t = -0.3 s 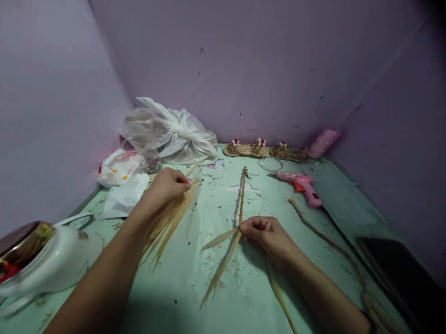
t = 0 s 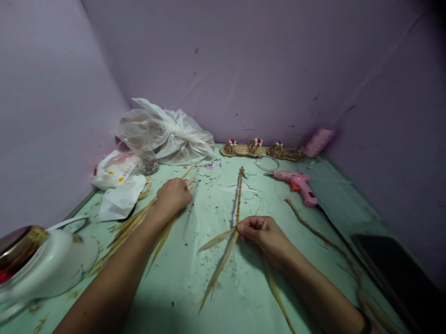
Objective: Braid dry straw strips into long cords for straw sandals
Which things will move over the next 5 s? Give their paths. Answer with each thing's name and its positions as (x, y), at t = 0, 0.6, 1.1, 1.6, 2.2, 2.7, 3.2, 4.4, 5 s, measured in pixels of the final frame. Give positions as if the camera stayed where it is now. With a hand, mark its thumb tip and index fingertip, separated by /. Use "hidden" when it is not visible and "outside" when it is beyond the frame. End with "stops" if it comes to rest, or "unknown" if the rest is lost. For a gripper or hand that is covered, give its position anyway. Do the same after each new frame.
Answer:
dry straw strip: (164, 235) (163, 236) (226, 234) (199, 250) (204, 269) (227, 288) (257, 282) hidden hidden
left hand: (186, 195)/(187, 196) (185, 184)/(184, 183) (217, 230)/(217, 238) (224, 227)/(228, 231) (234, 232)/(230, 242) (237, 234)/(240, 241) (251, 231)/(241, 229) (239, 231)/(239, 235) (241, 230)/(239, 232)
right hand: (234, 227)/(239, 234) (234, 227)/(241, 234) (236, 228)/(240, 233) (237, 227)/(240, 233) (236, 228)/(240, 232) (238, 229)/(241, 233) (240, 230)/(241, 232) (246, 236)/(246, 244) (249, 226)/(246, 233)

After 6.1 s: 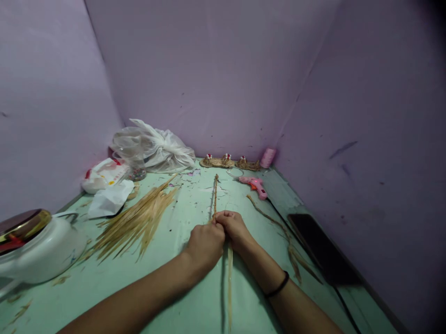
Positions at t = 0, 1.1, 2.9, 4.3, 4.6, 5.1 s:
left hand: (219, 235)/(220, 232) (216, 224)/(214, 223) unknown
right hand: (217, 220)/(215, 220) (223, 222)/(221, 226) (213, 221)/(215, 221) (216, 227)/(215, 232) (217, 218)/(216, 221) (215, 224)/(217, 227)

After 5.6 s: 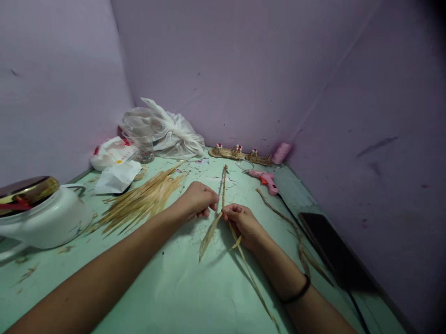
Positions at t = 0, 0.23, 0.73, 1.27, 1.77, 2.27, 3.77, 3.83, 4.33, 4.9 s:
left hand: (223, 206)/(221, 211) (226, 213)/(223, 217) (223, 218)/(220, 219) (222, 215)/(219, 215) (219, 220)/(216, 224) (228, 238)/(231, 235) (222, 218)/(219, 218) (222, 217)/(219, 218) (217, 218)/(216, 222) (224, 220)/(223, 223)

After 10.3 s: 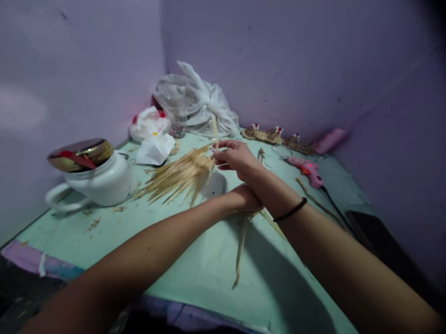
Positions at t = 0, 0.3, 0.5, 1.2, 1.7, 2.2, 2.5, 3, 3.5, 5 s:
braided straw cord: hidden (264, 185) (266, 182) (274, 170) (272, 176) (276, 177) (274, 178) (272, 178) (275, 179) (279, 178)
dry straw strip: (214, 158) (249, 146) (309, 202) (321, 218) (273, 202) (264, 208) (262, 211) hidden hidden hidden
right hand: (215, 154)/(214, 150) (245, 134)/(241, 127) (284, 177)/(273, 169) (271, 189)/(263, 187) (275, 202)/(265, 197) (271, 203)/(270, 205) (274, 202)/(273, 205) (270, 203)/(270, 206) (271, 204)/(273, 208) (274, 199)/(280, 204)

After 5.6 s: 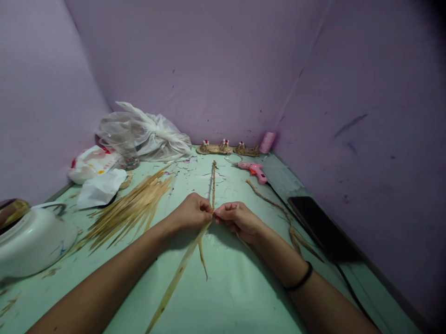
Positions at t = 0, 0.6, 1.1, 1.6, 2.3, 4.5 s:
left hand: (211, 217)/(213, 223) (209, 215)/(205, 223) (214, 234)/(217, 232) (216, 213)/(219, 217) (216, 223)/(215, 227) unknown
right hand: (215, 213)/(218, 216) (212, 218)/(216, 220) (214, 216)/(216, 216) (214, 215)/(218, 219) (219, 222)/(222, 227) (159, 185)/(162, 186)

